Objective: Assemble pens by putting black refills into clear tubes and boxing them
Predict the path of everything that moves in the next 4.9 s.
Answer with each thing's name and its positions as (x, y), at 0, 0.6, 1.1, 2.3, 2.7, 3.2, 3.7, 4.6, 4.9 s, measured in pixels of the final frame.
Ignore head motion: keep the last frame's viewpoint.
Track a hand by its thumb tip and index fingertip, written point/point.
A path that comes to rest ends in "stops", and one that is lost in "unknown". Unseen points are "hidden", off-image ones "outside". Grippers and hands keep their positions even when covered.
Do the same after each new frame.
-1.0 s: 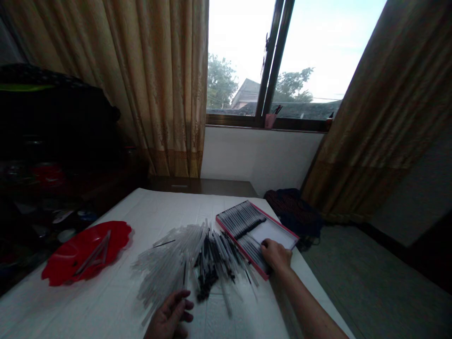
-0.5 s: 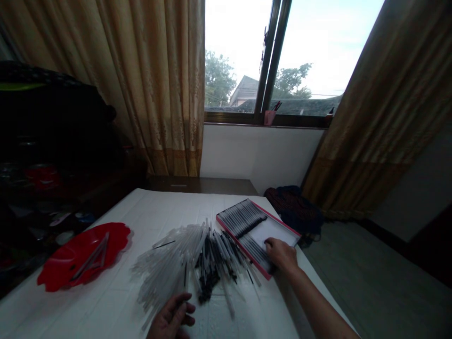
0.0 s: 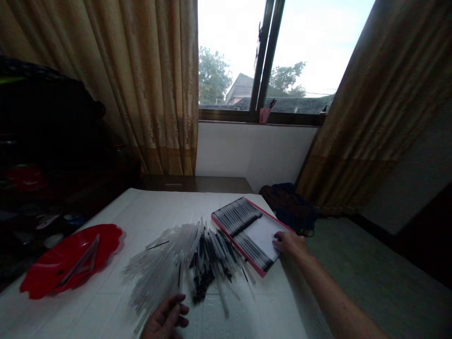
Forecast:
clear pen tube: hidden hidden hidden hidden (157, 301) (148, 306) (152, 312) outside (173, 332)
black pen refill: hidden hidden (216, 297) hidden (227, 289) (215, 300) (202, 314) hidden hidden
left hand: (179, 304)/(183, 299) (179, 304)/(182, 299) (172, 306)/(179, 312) (177, 279)/(182, 273) (161, 322)/(166, 308) (156, 311)/(163, 307) (158, 313)/(165, 307) outside outside
right hand: (279, 242)/(276, 238) (218, 281)/(214, 281) (214, 287)/(208, 285) (205, 286)/(200, 285) (247, 295)/(244, 289) unknown

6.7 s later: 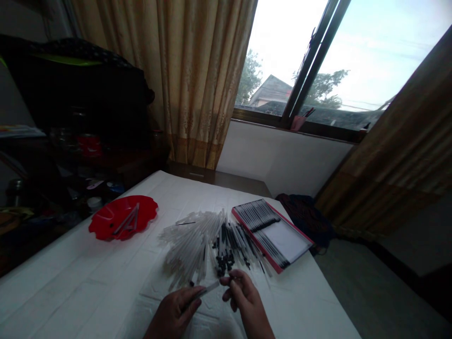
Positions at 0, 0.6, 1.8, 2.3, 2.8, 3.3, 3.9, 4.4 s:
clear pen tube: (207, 289) (209, 290) (227, 281) (225, 280) (227, 285) stops
black pen tip: (224, 281) (223, 281) hidden (237, 278) (238, 280) (239, 282) stops
left hand: (201, 300)/(208, 289) (200, 303)/(208, 291) (218, 289)/(225, 284) (217, 288)/(223, 284) stops
right hand: (232, 278)/(227, 276) (222, 284)/(222, 279) (240, 269)/(242, 295) (238, 281)/(236, 282) (240, 275)/(238, 295) (238, 278)/(239, 295) (239, 278)/(240, 293) (240, 280)/(238, 290)

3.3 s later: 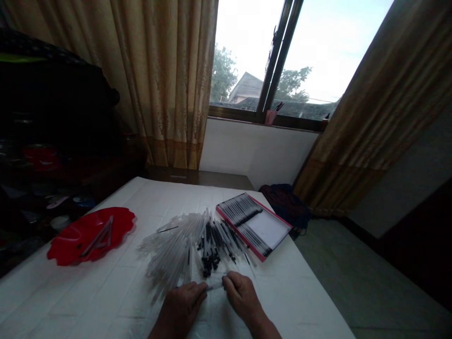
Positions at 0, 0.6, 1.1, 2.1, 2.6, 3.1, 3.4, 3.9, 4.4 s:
clear pen tube: (213, 286) (214, 285) (213, 286) (200, 289) (207, 276) (207, 277) (207, 279) (207, 282) (203, 292)
left hand: (203, 294)/(209, 290) (204, 294)/(210, 289) (203, 294)/(209, 288) (187, 293)/(192, 287) (144, 239)/(145, 235) (151, 239)/(149, 235) (146, 235)/(147, 237) (189, 281)/(191, 275) (189, 294)/(197, 291)
right hand: (224, 276)/(226, 293) (225, 277)/(227, 291) (225, 279)/(225, 288) (214, 290)/(208, 287) (218, 286)/(212, 281) (216, 285)/(210, 282) (217, 287)/(210, 280) (217, 291)/(210, 285) (214, 299)/(207, 295)

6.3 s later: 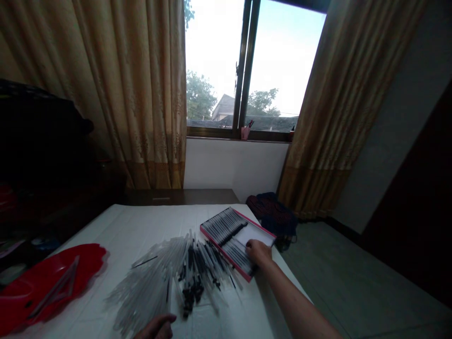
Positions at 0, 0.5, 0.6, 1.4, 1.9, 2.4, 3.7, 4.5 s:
black pen refill: hidden hidden hidden hidden (208, 301) (196, 326) (212, 312) (212, 275)
clear pen tube: hidden hidden hidden hidden hidden hidden (185, 276) (179, 311)
right hand: (247, 248)/(248, 243) (245, 253)/(246, 247) (247, 252)/(247, 250) (212, 280)/(214, 281) (216, 306)/(214, 313) (213, 318)/(211, 323) (225, 295)/(223, 295) (216, 273)/(214, 274)

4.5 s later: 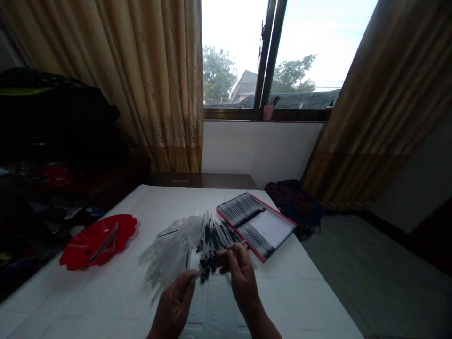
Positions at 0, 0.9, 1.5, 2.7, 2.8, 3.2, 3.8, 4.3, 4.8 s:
clear pen tube: (196, 275) (182, 278) (202, 285) (205, 290) (206, 290) stops
black pen tip: hidden (202, 280) (215, 281) (213, 286) (213, 287) (212, 286) (213, 288) (213, 289) hidden
left hand: (193, 284)/(198, 274) (181, 287)/(185, 277) (198, 293)/(203, 282) (200, 297)/(206, 288) (200, 298)/(206, 290) (200, 298)/(206, 291) stops
right hand: (230, 249)/(228, 250) (209, 277)/(202, 277) (216, 280)/(214, 277) (215, 287)/(211, 289) (214, 286)/(212, 294) (215, 282)/(212, 292) (213, 284)/(216, 302) (215, 291)/(213, 293) (213, 285)/(215, 301)

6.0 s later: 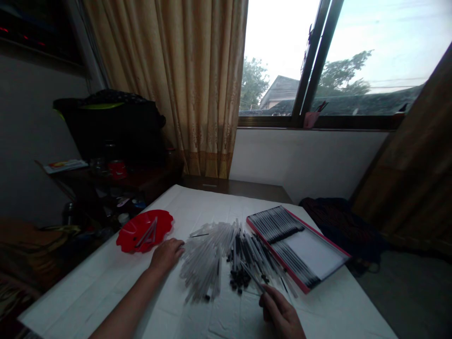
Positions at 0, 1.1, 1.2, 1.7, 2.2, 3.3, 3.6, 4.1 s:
clear pen tube: (256, 281) (237, 297) (236, 298) (246, 304) (257, 306) (260, 284) (266, 282) (285, 269)
left hand: (182, 248)/(185, 245) (214, 294)/(220, 288) (215, 296)/(220, 290) (237, 303)/(237, 299) (252, 304)/(250, 303) (247, 294)/(242, 284) (243, 288)/(241, 282) unknown
right hand: (264, 293)/(258, 288) (252, 306)/(246, 301) (252, 307)/(245, 302) (261, 315)/(254, 314) (269, 312)/(266, 321) (279, 303)/(270, 298) (281, 297)/(274, 289) (302, 283)/(297, 275)

